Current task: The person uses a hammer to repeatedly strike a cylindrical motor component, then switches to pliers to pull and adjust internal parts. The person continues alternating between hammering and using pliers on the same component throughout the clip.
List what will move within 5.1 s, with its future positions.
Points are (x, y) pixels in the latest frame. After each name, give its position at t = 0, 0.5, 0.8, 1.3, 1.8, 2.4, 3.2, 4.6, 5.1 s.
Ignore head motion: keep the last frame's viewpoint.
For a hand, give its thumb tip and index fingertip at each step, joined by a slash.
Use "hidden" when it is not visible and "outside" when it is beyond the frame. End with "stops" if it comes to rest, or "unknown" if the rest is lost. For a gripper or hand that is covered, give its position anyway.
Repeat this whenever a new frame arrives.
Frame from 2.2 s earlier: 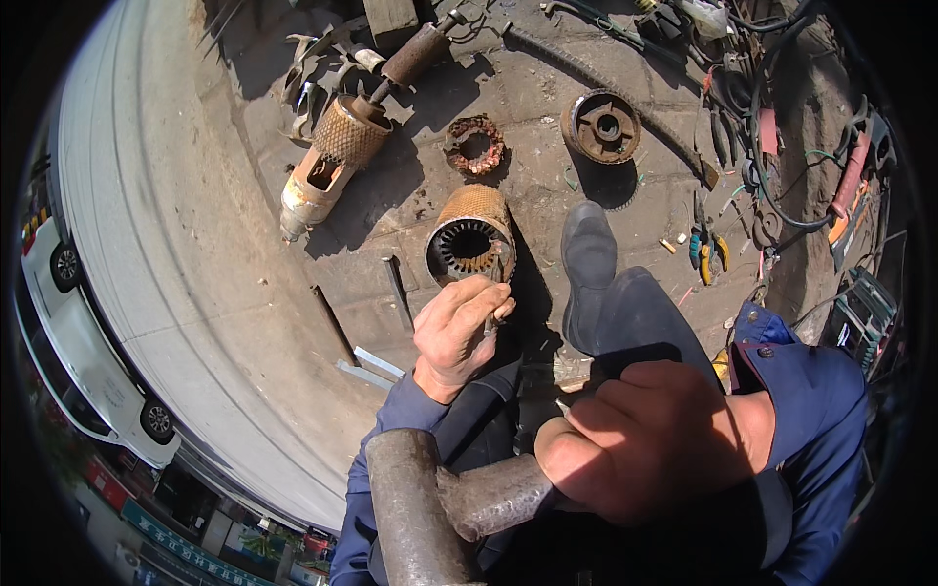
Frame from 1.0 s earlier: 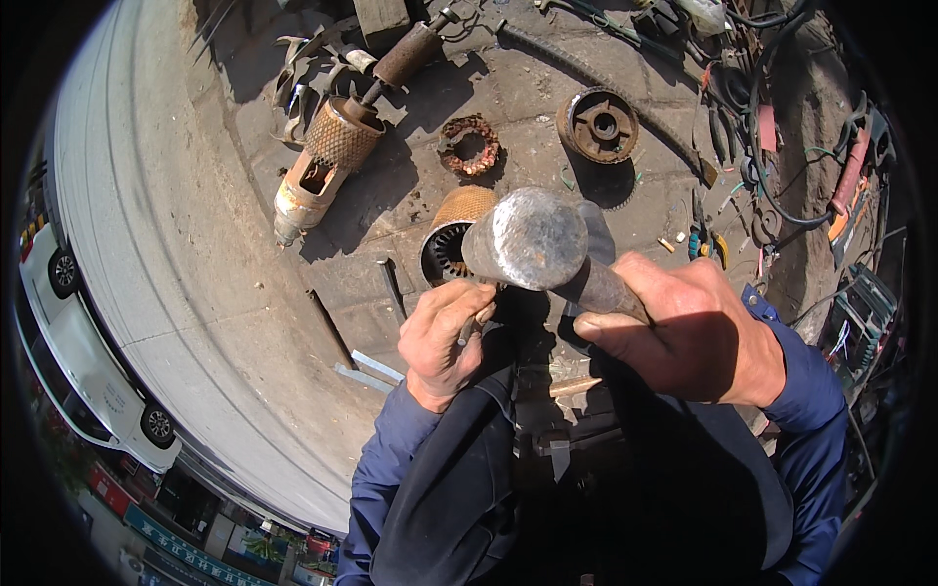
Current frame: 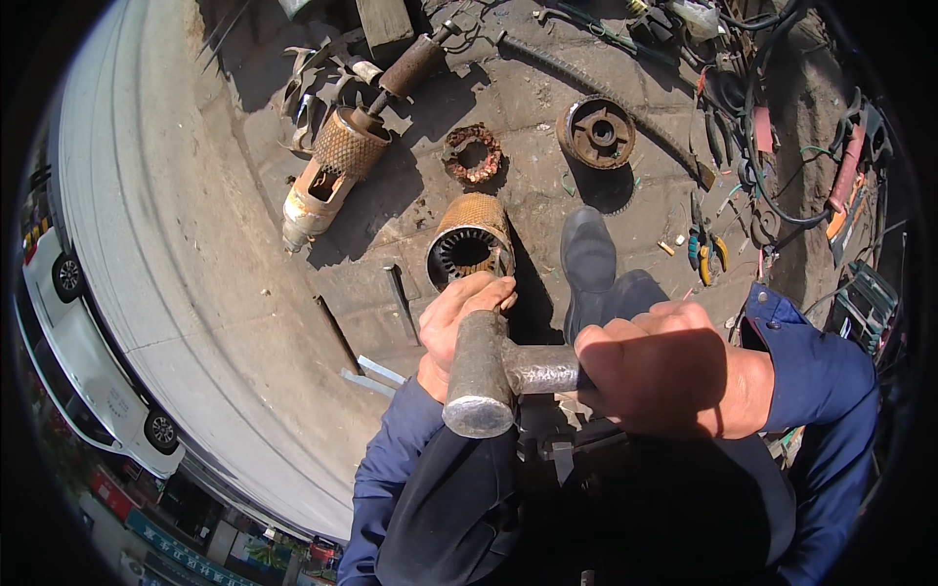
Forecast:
steel hammer: (510, 369) (522, 339) (569, 219) (582, 211) (578, 211) (573, 210) (492, 346) (494, 392) (563, 253)
thin metal punch rod: (497, 267) (497, 269) (522, 304) (464, 301) (474, 289) (483, 287) (495, 258) (495, 279) (454, 308)
left hand: (501, 302)/(504, 280) (507, 309)/(502, 283) (518, 298)/(532, 281) (483, 292)/(466, 285) (483, 283)/(476, 279) (488, 288)/(489, 279) (501, 286)/(496, 265) (502, 282)/(503, 261) (472, 285)/(465, 281)
right hand: (579, 386)/(607, 365) (576, 371)/(615, 345) (593, 264)/(616, 273) (598, 244)/(622, 257) (595, 245)/(617, 258) (598, 260)/(623, 267) (554, 386)/(610, 354) (577, 375)/(611, 358) (591, 336)/(609, 297)

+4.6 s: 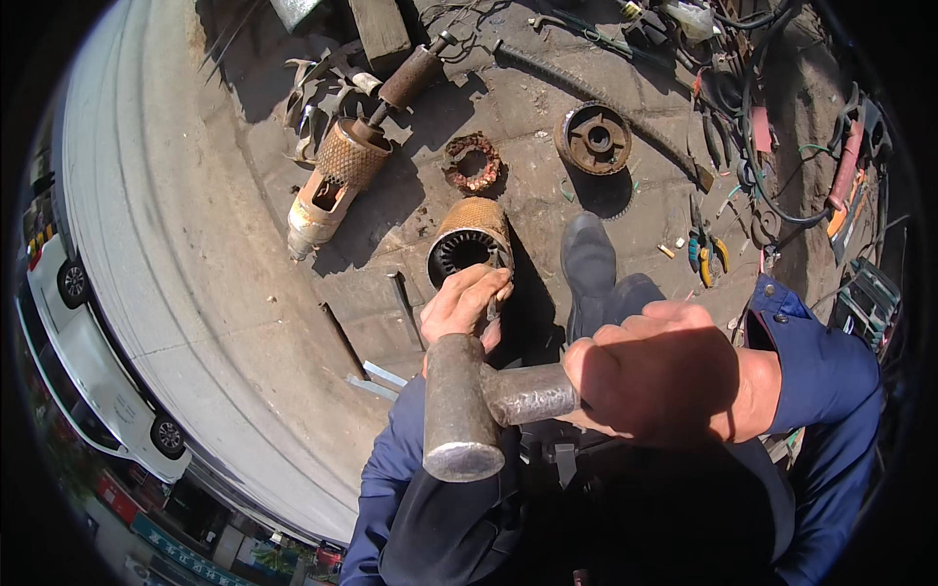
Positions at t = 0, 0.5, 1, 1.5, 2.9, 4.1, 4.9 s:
steel hammer: (491, 396) (557, 260) (566, 236) (561, 235) (564, 234) (556, 229) (485, 356)
thin metal punch rod: (494, 286) (454, 315) (462, 291) (468, 290) (463, 307) (467, 286) (485, 272)
left hand: (502, 289)/(502, 268) (471, 291)/(464, 288) (477, 279)/(469, 273) (478, 279)/(476, 270) (472, 291)/(464, 285) (477, 274)/(471, 267) (485, 280)/(485, 260)
right hand: (571, 378)/(605, 362) (584, 341)/(602, 302) (592, 305)/(623, 287) (589, 305)/(628, 288) (588, 316)/(614, 286) (587, 299)/(632, 283) (564, 385)/(609, 364)

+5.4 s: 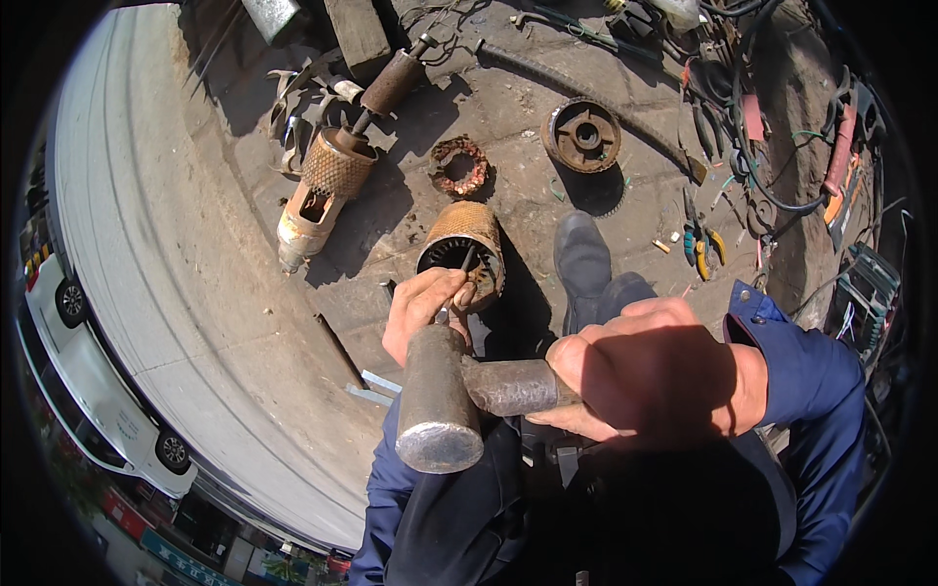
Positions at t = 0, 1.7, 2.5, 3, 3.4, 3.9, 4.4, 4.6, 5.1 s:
steel hammer: (472, 388) (452, 415) (548, 220) (548, 222) (546, 222) (537, 234) (444, 368) (467, 337) (482, 322)
thin metal punch rod: (462, 272) (466, 282) (430, 280) (440, 274) (441, 275) (453, 282) (455, 282) (450, 282) (435, 283)
left hand: (466, 278)/(457, 275) (473, 277)/(466, 263) (432, 280)/(420, 282) (450, 272)/(433, 270) (450, 267)/(436, 267) (468, 259)/(459, 250) (472, 271)/(460, 251) stops
right hand: (543, 416)/(582, 368) (543, 413)/(569, 381) (576, 279)/(610, 274) (574, 278)/(607, 269) (572, 277)/(608, 270) (566, 290)/(607, 270) (527, 402)/(567, 359) (535, 369)/(574, 340) (547, 361)/(594, 330)

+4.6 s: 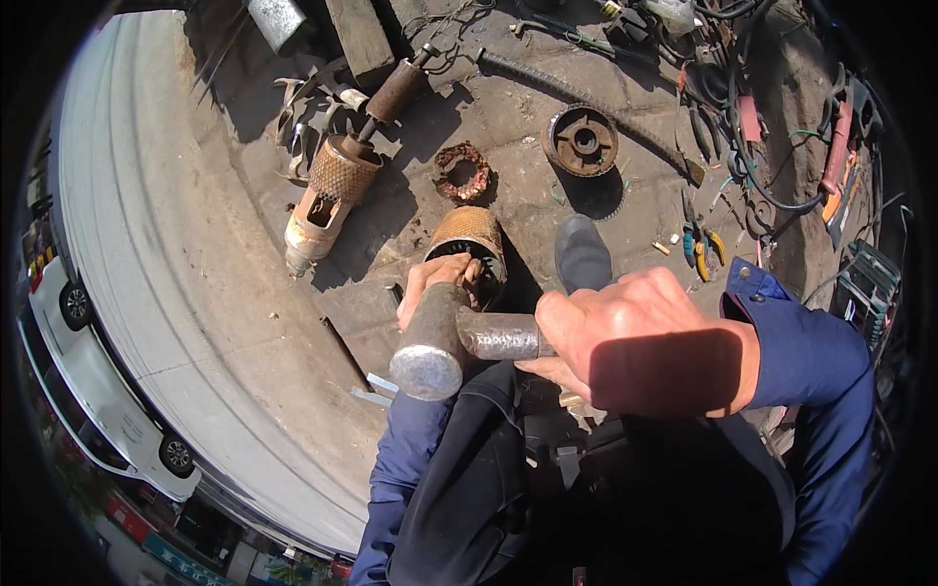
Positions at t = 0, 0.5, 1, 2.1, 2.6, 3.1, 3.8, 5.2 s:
steel hammer: (469, 334) (484, 320) (563, 214) (557, 213) (555, 221) (471, 355) (509, 306) (559, 210)
thin metal punch rod: (454, 284) (439, 285) (423, 286) (428, 273) (475, 286) hidden hidden (437, 296)
left hand: (475, 271)/(467, 257) (475, 271)/(468, 257) (426, 281)/(416, 281) (436, 268)/(429, 269) (477, 274)/(471, 257) (486, 271)/(475, 245) (494, 276)/(477, 251) (435, 298)/(423, 303)
right hand: (535, 364)/(572, 336) (547, 358)/(592, 327) (582, 254)/(602, 269) (577, 250)/(602, 267) (577, 263)/(598, 262) (548, 350)/(498, 333) (551, 345)/(588, 312) (570, 233)/(598, 258)

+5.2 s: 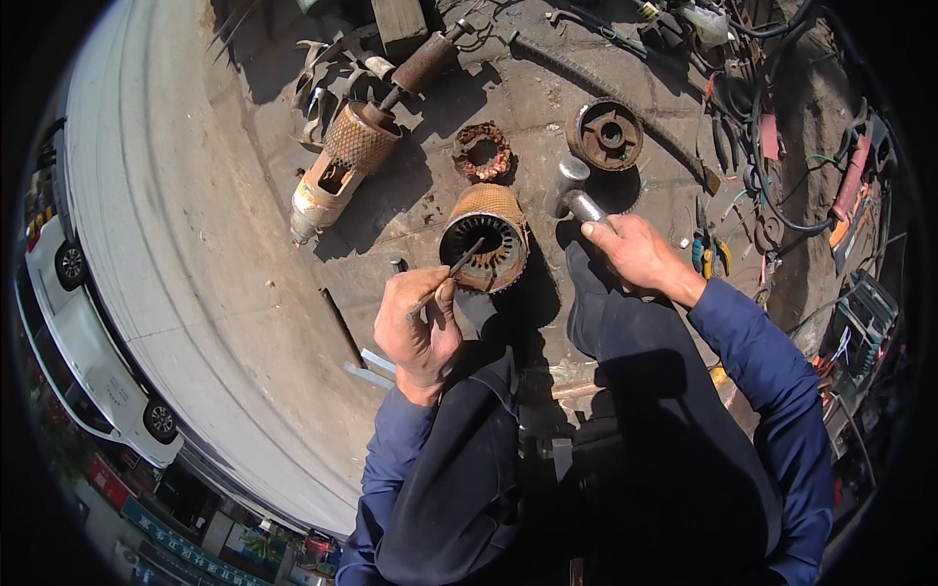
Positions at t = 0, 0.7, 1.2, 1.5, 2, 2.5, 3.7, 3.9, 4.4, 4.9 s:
steel hammer: (577, 201) (579, 196) (579, 195) (478, 352) (463, 337) (546, 222) (567, 209) (567, 209) (565, 206) (543, 199)
thin metal punch rod: (451, 272) (435, 257) (453, 250) (471, 234) (470, 259) (471, 263) (440, 247) (441, 248) (454, 255) (460, 258)
left hand: (448, 275)/(437, 279) (450, 249)/(436, 251) (465, 240)/(459, 241) (474, 251)/(462, 237) (479, 253)/(474, 238) (479, 247)/(477, 238) (445, 249)/(436, 248) (448, 248)/(437, 246) (463, 244)/(456, 243) (470, 249)/(464, 243)
right hand: (587, 225)/(611, 252) (587, 223)/(611, 249) (587, 227)/(614, 253) (554, 387)/(600, 347) (530, 366)/(569, 331) (568, 272)/(602, 267) (584, 247)/(610, 260) (583, 248)/(610, 261) (582, 247)/(610, 260) (573, 256)/(596, 247)

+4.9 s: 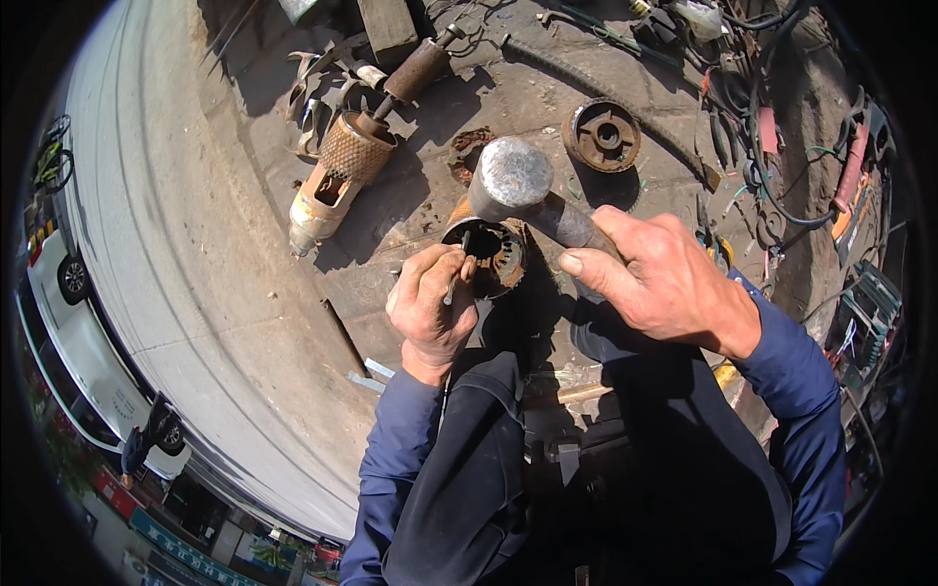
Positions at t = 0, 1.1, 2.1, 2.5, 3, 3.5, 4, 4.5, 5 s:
steel hammer: (539, 205) (554, 277) (598, 204) (584, 209) (560, 218) (522, 232) stops
thin metal punch rod: (457, 268) hidden (463, 249) (463, 249) (453, 238) (469, 244) (482, 235) (496, 240) (500, 267)
left hand: (468, 258)/(462, 252) (499, 250)/(485, 230) (498, 326)/(424, 240) (513, 277)/(445, 212) (515, 267)/(454, 214) (519, 267)/(455, 207) (518, 267)/(454, 208) (495, 279)/(449, 210) (476, 293)/(441, 230)
right hand: (571, 263)/(596, 253) (608, 314)/(579, 275) (618, 228)/(641, 226) (500, 275)/(512, 247) (464, 240)/(498, 241) (484, 229)/(530, 234) (500, 224)/(539, 233) (510, 230)/(548, 233) (529, 270)/(557, 279)

